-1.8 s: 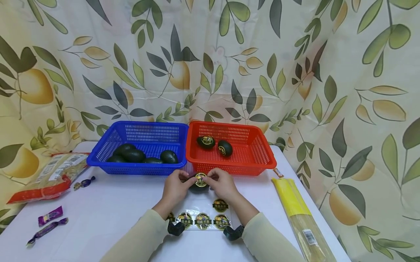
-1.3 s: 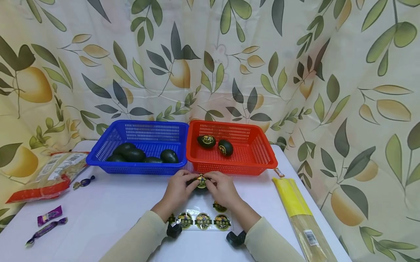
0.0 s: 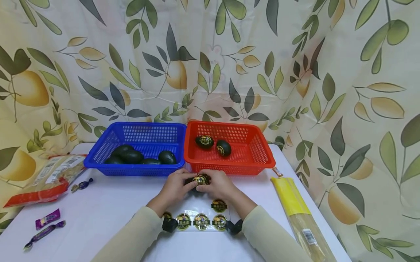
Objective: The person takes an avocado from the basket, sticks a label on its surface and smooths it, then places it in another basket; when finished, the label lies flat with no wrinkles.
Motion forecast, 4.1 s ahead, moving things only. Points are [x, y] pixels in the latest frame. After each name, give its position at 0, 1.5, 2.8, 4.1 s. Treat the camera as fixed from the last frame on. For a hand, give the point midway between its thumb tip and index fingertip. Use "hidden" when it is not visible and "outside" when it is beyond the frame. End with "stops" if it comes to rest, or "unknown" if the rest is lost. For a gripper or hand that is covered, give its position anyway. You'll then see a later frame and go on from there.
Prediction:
dark green avocado: [200, 182] [237, 134] hidden [240, 144]
round black and gold sticker: [200, 180] [238, 132] hidden [243, 143]
left hand: [204, 178] [210, 164] [176, 178] [115, 165]
right hand: [205, 180] [244, 134] [214, 130] [167, 151]

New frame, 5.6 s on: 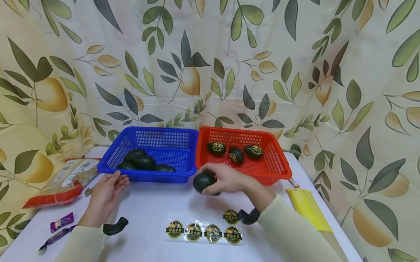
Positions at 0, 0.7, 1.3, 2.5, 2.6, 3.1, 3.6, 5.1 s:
dark green avocado: [205, 183] [210, 194] stops
round black and gold sticker: [230, 217] [230, 217] [230, 217] [232, 213] [230, 212] [219, 205] [212, 190] [211, 188]
left hand: [127, 170] [127, 170] [184, 193] [228, 220] [228, 217] [221, 200] [214, 187] [216, 184]
right hand: [207, 183] [214, 193] [228, 196] [241, 210] [239, 209] [229, 202] [226, 192] [222, 185]

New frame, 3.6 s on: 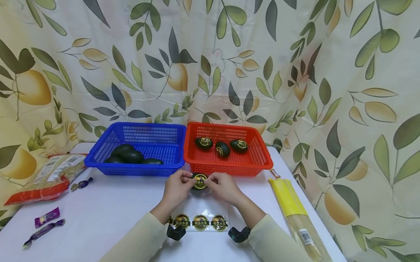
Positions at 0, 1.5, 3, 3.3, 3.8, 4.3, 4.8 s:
dark green avocado: [199, 184] [200, 183] [202, 184] [204, 186] [220, 152] [205, 139] [198, 144]
round black and gold sticker: [199, 181] [200, 179] [201, 180] [203, 183] [221, 149] [205, 134] [196, 141]
left hand: [201, 178] [204, 177] [201, 179] [197, 177] [205, 170] [206, 164] [206, 164]
right hand: [213, 183] [209, 177] [207, 179] [208, 182] [227, 153] [212, 139] [205, 147]

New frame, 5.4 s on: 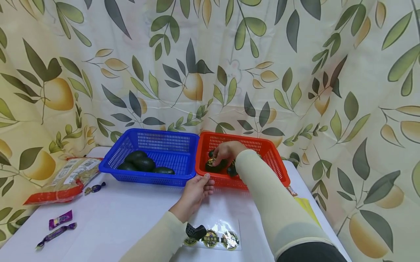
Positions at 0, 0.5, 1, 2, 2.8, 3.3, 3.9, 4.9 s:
dark green avocado: [164, 171] [164, 171] [164, 171] [163, 170] [166, 170] [167, 163] [193, 194] [193, 195]
round black and gold sticker: [212, 162] [220, 170] stops
left hand: [218, 176] [212, 185] [142, 176] [123, 171] [123, 171] [124, 171] [124, 171] [175, 228]
right hand: [220, 161] [218, 154] [185, 151] [161, 169] [164, 170] [169, 162] [198, 194] [187, 221]

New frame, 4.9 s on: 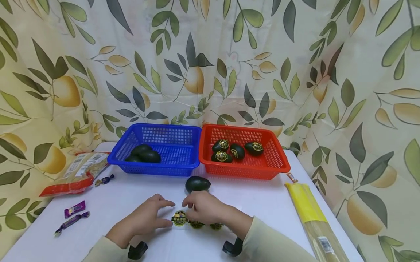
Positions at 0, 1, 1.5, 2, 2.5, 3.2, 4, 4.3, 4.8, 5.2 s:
round black and gold sticker: [179, 218] [177, 218] [177, 217] [176, 217] [189, 200] [193, 193] [197, 178] [196, 178] [195, 181] [196, 182]
left hand: [182, 214] [181, 217] [181, 217] [182, 217] [186, 208] [195, 196] [199, 179] stops
right hand: [192, 208] [182, 222] [181, 220] [186, 219] [199, 202] [206, 193] [211, 175] [209, 178] stops

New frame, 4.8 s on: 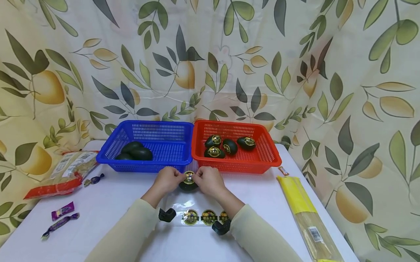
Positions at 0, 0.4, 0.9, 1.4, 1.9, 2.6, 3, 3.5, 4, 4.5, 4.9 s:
dark green avocado: [189, 183] [189, 184] [191, 183] [190, 183] [192, 181] [204, 183] [236, 162] [245, 138] [249, 143] [248, 153] [250, 153]
round black and gold sticker: [188, 178] [189, 179] [191, 178] [190, 179] [192, 178] [205, 179] [238, 157] [245, 134] [246, 140] [247, 150] [250, 149]
left hand: [191, 179] [192, 176] [197, 176] [195, 178] [196, 177] [197, 173] [213, 164] [212, 159] [212, 159] [212, 159] [209, 167]
right hand: [202, 178] [201, 175] [199, 176] [200, 176] [197, 178] [209, 182] [242, 161] [251, 138] [253, 143] [252, 148] [241, 136]

